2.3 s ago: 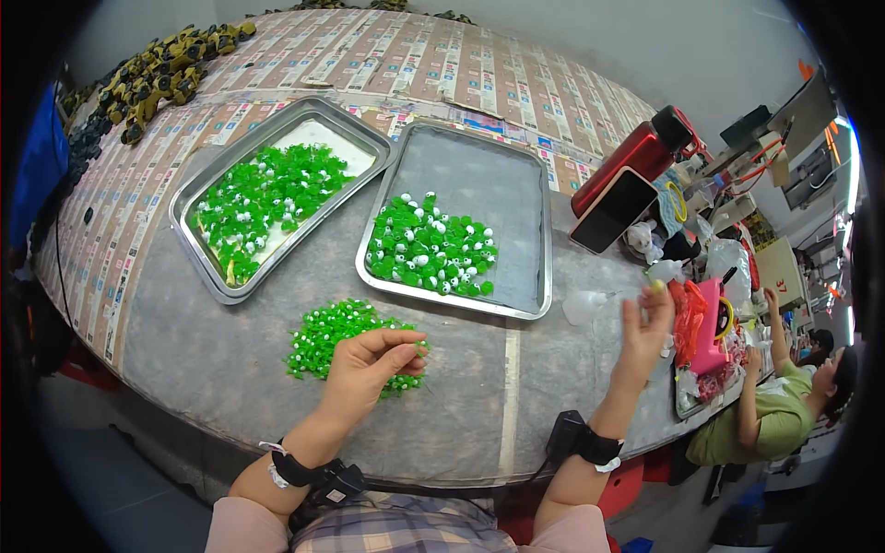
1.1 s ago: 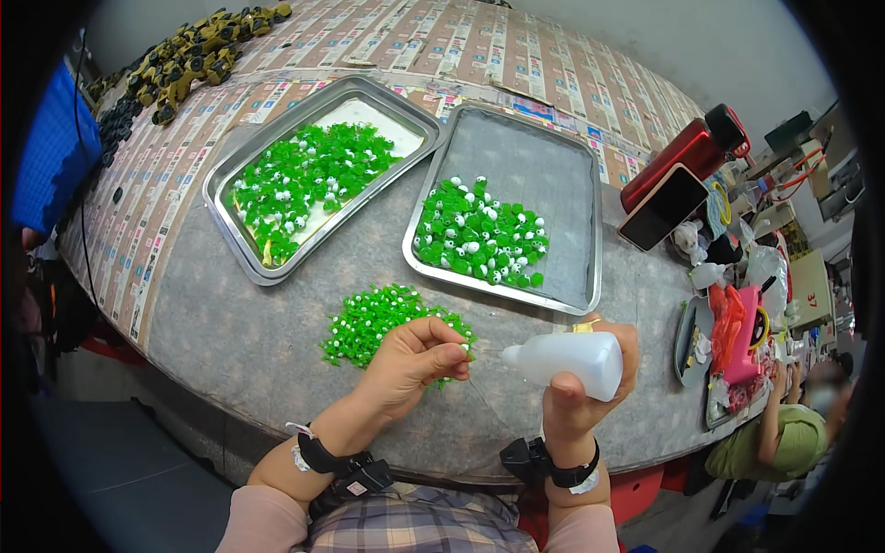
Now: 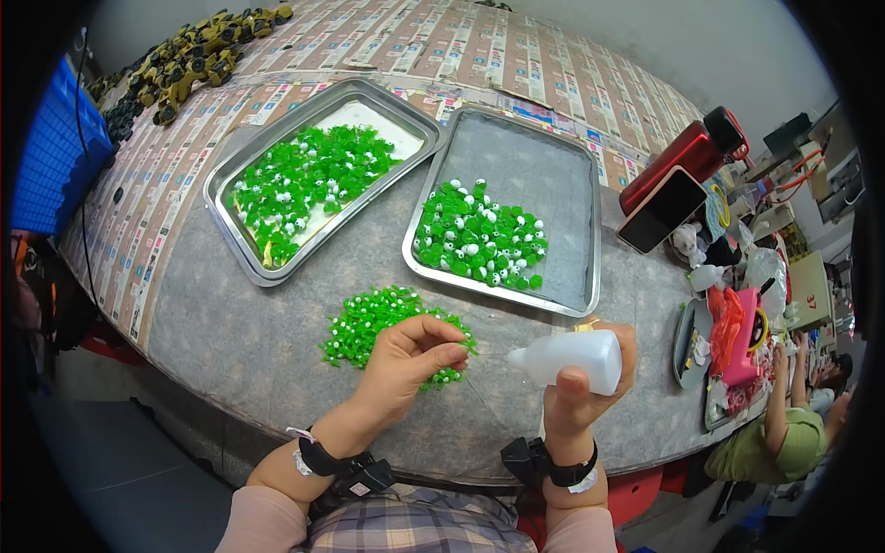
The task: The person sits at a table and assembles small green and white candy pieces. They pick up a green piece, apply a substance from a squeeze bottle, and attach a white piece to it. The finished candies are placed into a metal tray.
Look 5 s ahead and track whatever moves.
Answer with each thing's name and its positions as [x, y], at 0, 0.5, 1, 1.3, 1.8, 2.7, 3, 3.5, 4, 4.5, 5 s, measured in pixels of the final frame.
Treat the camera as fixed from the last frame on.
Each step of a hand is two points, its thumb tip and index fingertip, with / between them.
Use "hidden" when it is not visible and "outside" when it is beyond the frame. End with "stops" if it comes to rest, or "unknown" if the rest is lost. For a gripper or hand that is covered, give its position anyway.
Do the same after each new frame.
translucent white squeeze bottle: [571, 361] [650, 299] [635, 310] stops
small green stem piece: [467, 344] [466, 340] [463, 337] [463, 334] [463, 344] [465, 340] [464, 345] [456, 328] hidden hidden hidden
round green and white piece: [535, 281] [535, 281] [535, 281] [539, 282] [490, 338] [480, 342] [479, 344] [468, 327] hidden hidden hidden
small green stem piece: hidden hidden hidden hidden hidden hidden hidden hidden [462, 328] [482, 341] [473, 332]
left hand: [457, 348]/[460, 339] [455, 344]/[457, 336] [452, 342]/[452, 331] [452, 339]/[452, 330] [455, 345]/[456, 336] [453, 341]/[455, 335] [461, 351]/[459, 344] [448, 327]/[447, 328] [377, 263]/[398, 252] [474, 342]/[485, 330] [462, 333]/[475, 320]
right hand: [551, 382]/[586, 330] [653, 313]/[664, 294] [663, 300]/[684, 282] [548, 289]/[547, 275] [493, 345]/[495, 328] [483, 350]/[489, 332] [488, 346]/[480, 328] [499, 328]/[488, 311] [471, 338]/[473, 323] [492, 348]/[495, 337] [630, 311]/[649, 292]

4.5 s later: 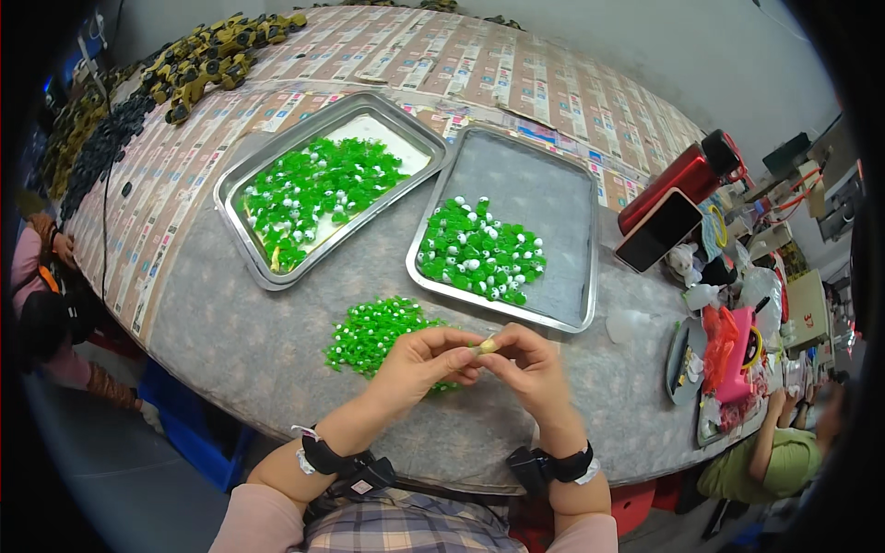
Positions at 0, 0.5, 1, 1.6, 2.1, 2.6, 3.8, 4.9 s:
translucent white squeeze bottle: [626, 326] [626, 325] [631, 340] [562, 365] [567, 359] [565, 364] [630, 325] [630, 325]
small green stem piece: [477, 351] [469, 342] [465, 346] [468, 347] [469, 347] [468, 346] [462, 340] [461, 342]
left hand: [469, 351]/[480, 341] [459, 343]/[471, 331] [453, 347]/[462, 339] [457, 347]/[458, 345] [456, 347]/[459, 348] [456, 349]/[459, 341] [451, 342]/[455, 335] [447, 341]/[453, 336]
right hand: [486, 358]/[489, 347] [622, 326]/[642, 308] [631, 363]/[648, 319] [529, 380]/[580, 337] [539, 371]/[583, 333] [560, 378]/[584, 341] [562, 296]/[567, 289] [482, 361]/[475, 343]

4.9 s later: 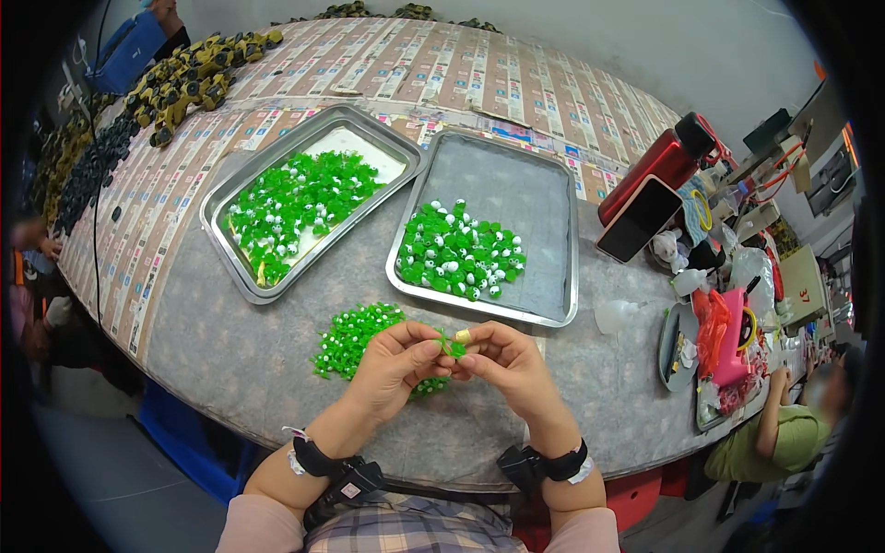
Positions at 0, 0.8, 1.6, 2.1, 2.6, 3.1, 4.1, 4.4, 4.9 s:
translucent white squeeze bottle: [614, 317] [614, 317] [614, 317] [614, 317] [614, 317] [614, 317] [614, 317] [616, 312] [598, 338]
round green and white piece: [458, 350] [467, 346] [463, 355] [463, 358] [445, 330] hidden hidden hidden hidden
left hand: [431, 343]/[437, 338] [437, 346]/[441, 341] [445, 359]/[445, 353] [450, 367]/[446, 360] [427, 334]/[424, 330] [417, 318]/[423, 300] [437, 355]/[441, 338] [431, 348]/[436, 336] [436, 346]/[440, 341]
right hand: [466, 360]/[459, 343] [472, 355]/[474, 335] [468, 358]/[468, 343] [471, 356]/[461, 345] [476, 339]/[470, 328] [460, 354]/[469, 347] [657, 308]/[683, 300] [606, 316]/[621, 305] [587, 362]/[617, 317]

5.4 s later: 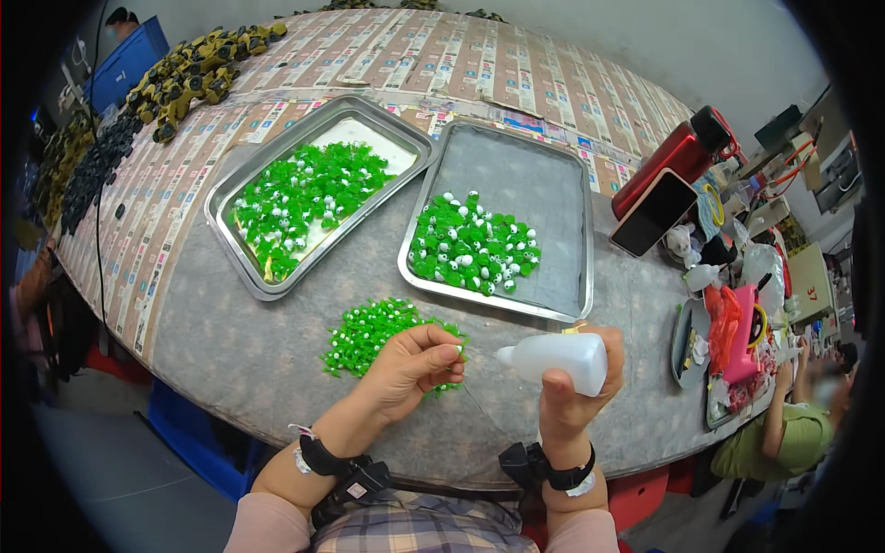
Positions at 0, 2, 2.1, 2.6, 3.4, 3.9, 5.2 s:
translucent white squeeze bottle: [557, 361] [635, 306] [630, 315] stops
round green and white piece: hidden hidden hidden [488, 283] [473, 348] [469, 346] hidden
left hand: [451, 347]/[455, 345] [449, 344]/[450, 336] [450, 344]/[452, 336] [444, 339]/[444, 331] [443, 340]/[448, 332] [453, 346]/[453, 341] [394, 295]/[409, 288]
right hand: [538, 378]/[573, 339] [628, 304]/[639, 290] [633, 312]/[649, 297] [496, 294]/[495, 273] [481, 354]/[479, 334] [476, 352]/[476, 337] [465, 375]/[461, 358]

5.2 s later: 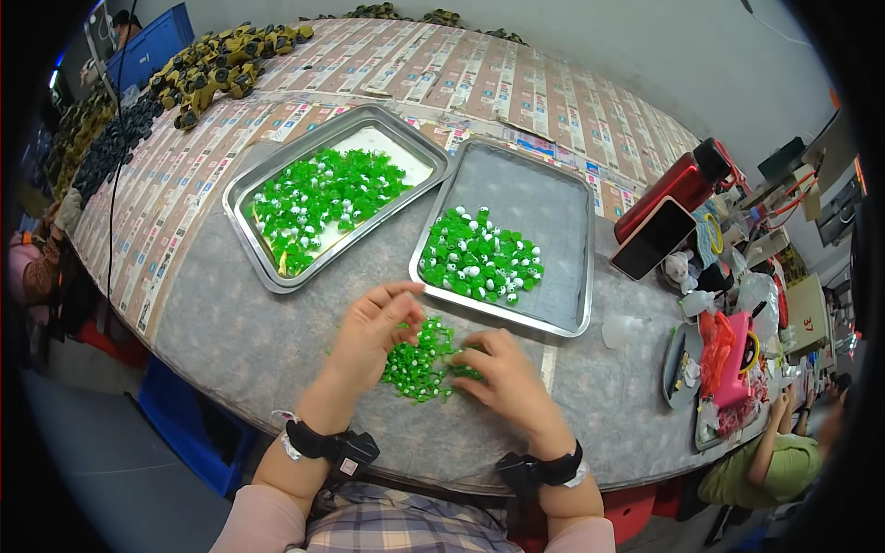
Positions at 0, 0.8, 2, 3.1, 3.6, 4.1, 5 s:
translucent white squeeze bottle: [621, 332] [621, 332] [622, 324] [556, 359] [556, 364] [625, 321] [618, 326]
small green stem piece: hidden [485, 342] [464, 348] stops
left hand: [404, 296]/[419, 291] [468, 369]/[475, 352] [449, 346]/[455, 341] [452, 343]/[455, 347] [456, 352]/[456, 341] [456, 347]/[456, 339] [449, 343]/[449, 337]
right hand: [464, 379]/[462, 362] [495, 352]/[501, 341] [627, 343]/[642, 311] [556, 368]/[577, 343] [561, 375]/[580, 352] [623, 325]/[634, 311] [586, 311]/[597, 307]

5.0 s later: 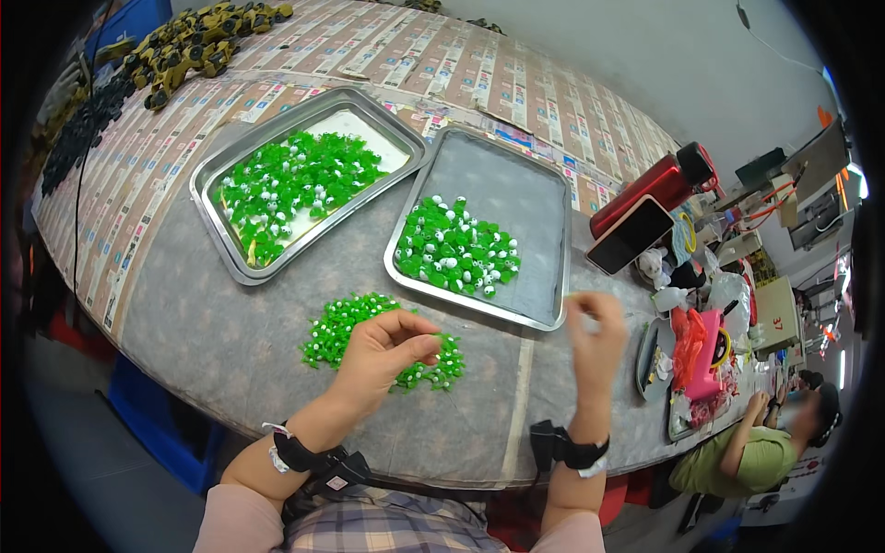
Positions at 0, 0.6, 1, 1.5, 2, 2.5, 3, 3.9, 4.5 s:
left hand: [432, 338]/[431, 333] [440, 348]/[444, 340] [438, 345]/[440, 338] [442, 353]/[444, 349] [443, 356]/[443, 347] [444, 357]/[444, 350] [445, 358]/[444, 349] [440, 350]/[438, 344] [423, 318]/[426, 305]
right hand: [566, 307]/[578, 303] [462, 359]/[464, 336] [467, 355]/[465, 336] [466, 351]/[472, 337] [474, 352]/[480, 337] [470, 354]/[475, 345] [466, 357]/[459, 336] [471, 342]/[462, 330] [464, 340]/[468, 334]

